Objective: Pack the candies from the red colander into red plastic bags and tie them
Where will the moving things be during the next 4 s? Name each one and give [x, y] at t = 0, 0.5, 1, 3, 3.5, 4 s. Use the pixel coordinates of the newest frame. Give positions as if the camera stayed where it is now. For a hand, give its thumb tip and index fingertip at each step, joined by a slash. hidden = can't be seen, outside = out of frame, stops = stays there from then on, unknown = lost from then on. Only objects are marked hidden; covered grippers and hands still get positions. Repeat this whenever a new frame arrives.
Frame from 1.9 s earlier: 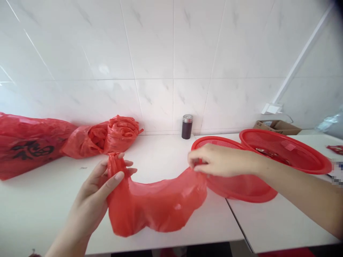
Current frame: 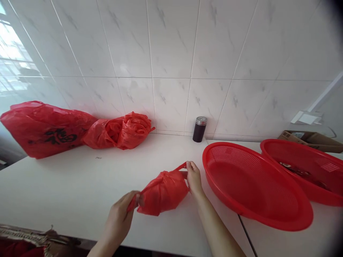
red plastic bag: [163, 191] [164, 194] [164, 185] outside outside hidden
left hand: [141, 195]/[145, 202] [150, 176]/[152, 179] [151, 172]/[152, 175] outside outside [7, 196]/[11, 201]
right hand: [187, 160]/[183, 168] [177, 168]/[174, 172] [180, 165]/[179, 168] unknown

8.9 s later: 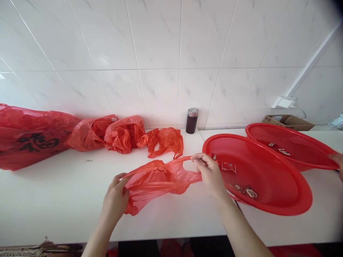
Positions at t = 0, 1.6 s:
red plastic bag: [155, 182] [202, 214]
small red wrapped candy: [215, 158] [211, 134]
left hand: [124, 188]/[133, 176] [174, 193]/[170, 176]
right hand: [196, 160]/[193, 161] [208, 135]/[205, 136]

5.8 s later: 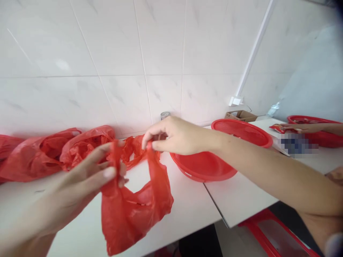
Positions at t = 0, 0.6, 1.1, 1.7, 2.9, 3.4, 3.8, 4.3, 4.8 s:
red plastic bag: [137, 211] [121, 201] [132, 200] [132, 200] [137, 190] [134, 195] [137, 203] [129, 205] [136, 205]
left hand: [123, 171]/[126, 151] [126, 163]/[125, 176] [113, 175]/[124, 166] [105, 201]/[112, 202] [113, 193]/[116, 201] [111, 191]/[120, 185] [119, 190]/[125, 191] [104, 195]/[108, 188] [131, 207]/[133, 207]
right hand: [153, 146]/[145, 154] [128, 172]/[128, 170] [124, 165]/[126, 173] [153, 161]/[151, 167] [160, 164]/[157, 162] [152, 161]/[148, 167] [153, 163]/[150, 169] [141, 166]/[142, 171] [141, 151]/[141, 155]

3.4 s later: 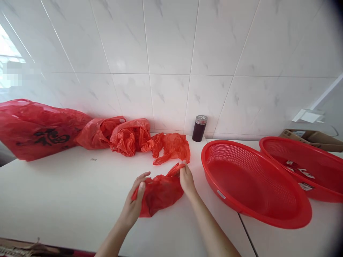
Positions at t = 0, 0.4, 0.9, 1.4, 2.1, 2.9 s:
red plastic bag: [161, 193] [160, 201] [157, 203] [163, 206] [158, 213] [163, 209]
left hand: [143, 182]/[150, 178] [148, 182]/[152, 184] [137, 183]/[140, 177] [156, 203]/[158, 205] [150, 193]/[159, 189] [151, 202]/[159, 197]
right hand: [182, 164]/[176, 168] [182, 166]/[177, 170] [174, 167]/[173, 172] [177, 153]/[176, 157] [164, 179]/[164, 188] [173, 174]/[175, 170]

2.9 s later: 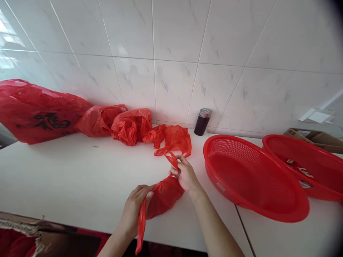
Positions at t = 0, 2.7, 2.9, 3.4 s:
red plastic colander: [307, 164] [307, 164] outside hidden
left hand: [152, 189]/[159, 184] [158, 162]/[158, 157] [200, 170]/[196, 167] [229, 164]/[220, 161]
right hand: [174, 164]/[177, 160] [313, 188]/[331, 184] [306, 178]/[317, 181] outside

